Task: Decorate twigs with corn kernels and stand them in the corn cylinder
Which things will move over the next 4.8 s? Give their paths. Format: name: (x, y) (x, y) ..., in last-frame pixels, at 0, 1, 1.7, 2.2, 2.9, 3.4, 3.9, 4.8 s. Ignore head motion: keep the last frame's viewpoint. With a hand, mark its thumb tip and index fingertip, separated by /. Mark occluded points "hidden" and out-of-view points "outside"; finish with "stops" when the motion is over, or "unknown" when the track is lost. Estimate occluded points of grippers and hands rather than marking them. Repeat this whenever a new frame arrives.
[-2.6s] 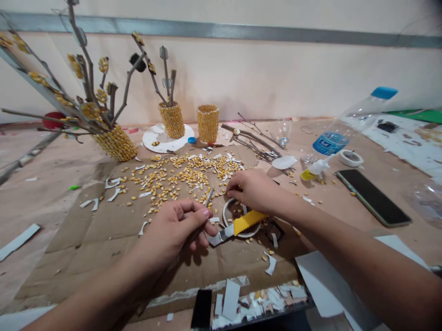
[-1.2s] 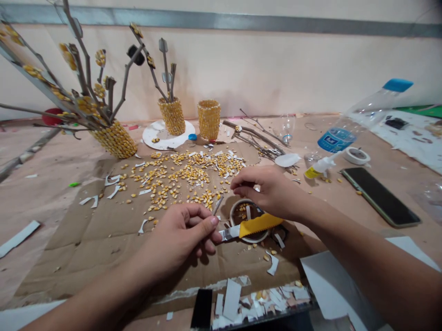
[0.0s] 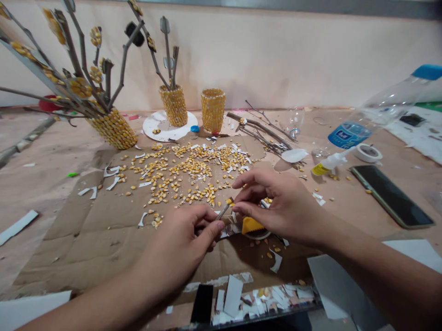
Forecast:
thin brown twig: (220, 215) (222, 223) (213, 207) (213, 203) (214, 204) (215, 202) (214, 201) (220, 208)
left hand: (224, 223)/(222, 236) (223, 231)/(221, 248) (219, 212)/(216, 232) (216, 209)/(213, 229) (217, 208)/(217, 224) (219, 206)/(218, 220) (221, 200)/(224, 216) (229, 212)/(224, 240)
right hand: (236, 206)/(234, 193) (236, 216)/(235, 217) (253, 169)/(253, 174) (255, 187)/(253, 190) (247, 191)/(249, 192) (240, 197)/(238, 201) (240, 194)/(241, 196) (237, 198)/(233, 205)

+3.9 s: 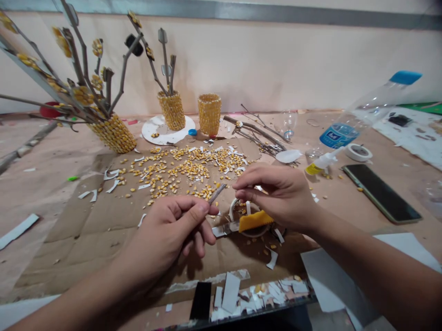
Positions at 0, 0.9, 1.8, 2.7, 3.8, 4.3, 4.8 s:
thin brown twig: (211, 200) (216, 206) (218, 209) (218, 208) (209, 203) stops
left hand: (217, 199)/(221, 214) (225, 209)/(220, 237) (223, 211)/(221, 240) (224, 211)/(219, 246) (211, 197)/(219, 214) (217, 202)/(220, 217) (214, 201)/(220, 218)
right hand: (235, 193)/(235, 194) (231, 196)/(228, 203) (237, 193)/(231, 202) (232, 198)/(227, 204) (258, 177)/(250, 176) (244, 184)/(238, 186) (241, 182)/(239, 185)

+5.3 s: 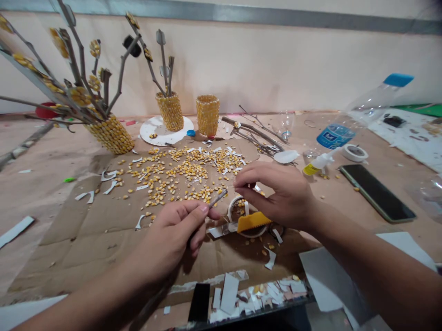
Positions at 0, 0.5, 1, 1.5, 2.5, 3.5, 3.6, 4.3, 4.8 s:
thin brown twig: (211, 205) (209, 206) (208, 207) (209, 207) (207, 213) (193, 246) (194, 248) (191, 244) (193, 243)
left hand: (213, 202)/(219, 219) (215, 202)/(219, 225) (214, 203)/(216, 228) (213, 203)/(216, 232) (214, 207)/(215, 236) (218, 207)/(218, 235) (219, 208)/(219, 236) (218, 203)/(222, 228) (215, 204)/(216, 223)
right hand: (238, 187)/(236, 193) (229, 201)/(227, 205) (227, 208)/(224, 209) (229, 209)/(224, 210) (228, 207)/(223, 206) (230, 210)/(222, 204) (229, 211)/(222, 206) (253, 170)/(253, 177) (252, 168)/(247, 170)

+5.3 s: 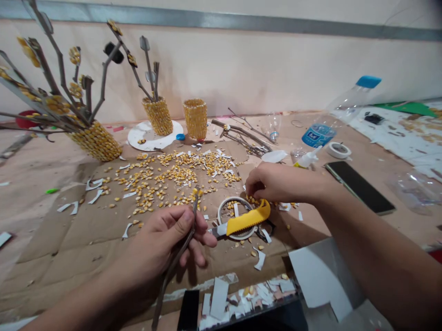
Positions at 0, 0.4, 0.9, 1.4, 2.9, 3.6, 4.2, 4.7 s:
thin brown twig: (182, 248) (177, 253) (185, 248) (187, 247) (185, 246) (186, 240) (173, 237) (140, 222)
left hand: (204, 209)/(204, 231) (203, 207)/(202, 229) (203, 210)/(206, 234) (204, 212)/(207, 237) (201, 212)/(209, 238) (193, 211)/(199, 221) (186, 204)/(192, 216) (165, 183)/(174, 197)
right hand: (262, 193)/(251, 201) (252, 191)/(249, 194) (203, 214)/(221, 196) (200, 209)/(226, 194) (203, 206)/(235, 200) (229, 163)/(241, 172) (234, 173)/(230, 176) (229, 185)/(226, 189)

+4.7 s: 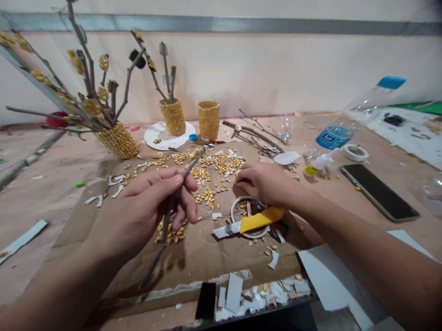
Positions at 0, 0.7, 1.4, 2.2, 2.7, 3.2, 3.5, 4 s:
thin brown twig: (168, 211) (192, 238) (198, 247) (202, 254) (200, 249) (196, 231) (195, 222) (209, 223)
left hand: (189, 178)/(196, 191) (210, 199)/(218, 211) (221, 207)/(217, 229) (230, 213)/(226, 229) (221, 205)/(221, 227) (207, 190)/(214, 196) (209, 178)/(215, 189) (220, 165)/(231, 180)
right hand: (241, 184)/(238, 187) (233, 191)/(236, 193) (227, 199)/(228, 203) (230, 203)/(229, 206) (230, 194)/(231, 199) (238, 234)/(240, 219) (243, 221)/(240, 222) unknown

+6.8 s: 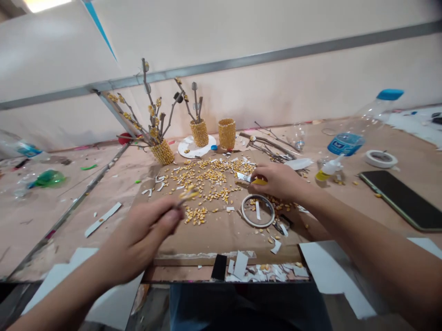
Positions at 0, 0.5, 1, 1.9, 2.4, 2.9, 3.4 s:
thin brown twig: (178, 206) (201, 204) (205, 208) (218, 207) (219, 205) (206, 199) (218, 191)
thin white tape roll: (258, 211) (255, 209) (250, 191) (243, 190) (249, 190) (246, 191) (243, 190)
left hand: (195, 210)/(191, 222) (213, 179)/(216, 185) (214, 182)/(218, 183) (227, 200)/(222, 195) (225, 194)/(225, 194) (211, 183)/(220, 188) (225, 193)/(224, 196)
right hand: (251, 186)/(253, 184) (249, 227)/(255, 223) (249, 199)/(255, 201) (240, 199)/(240, 201) (242, 195)/(242, 196) (239, 199)/(237, 198) (237, 201)/(236, 201)

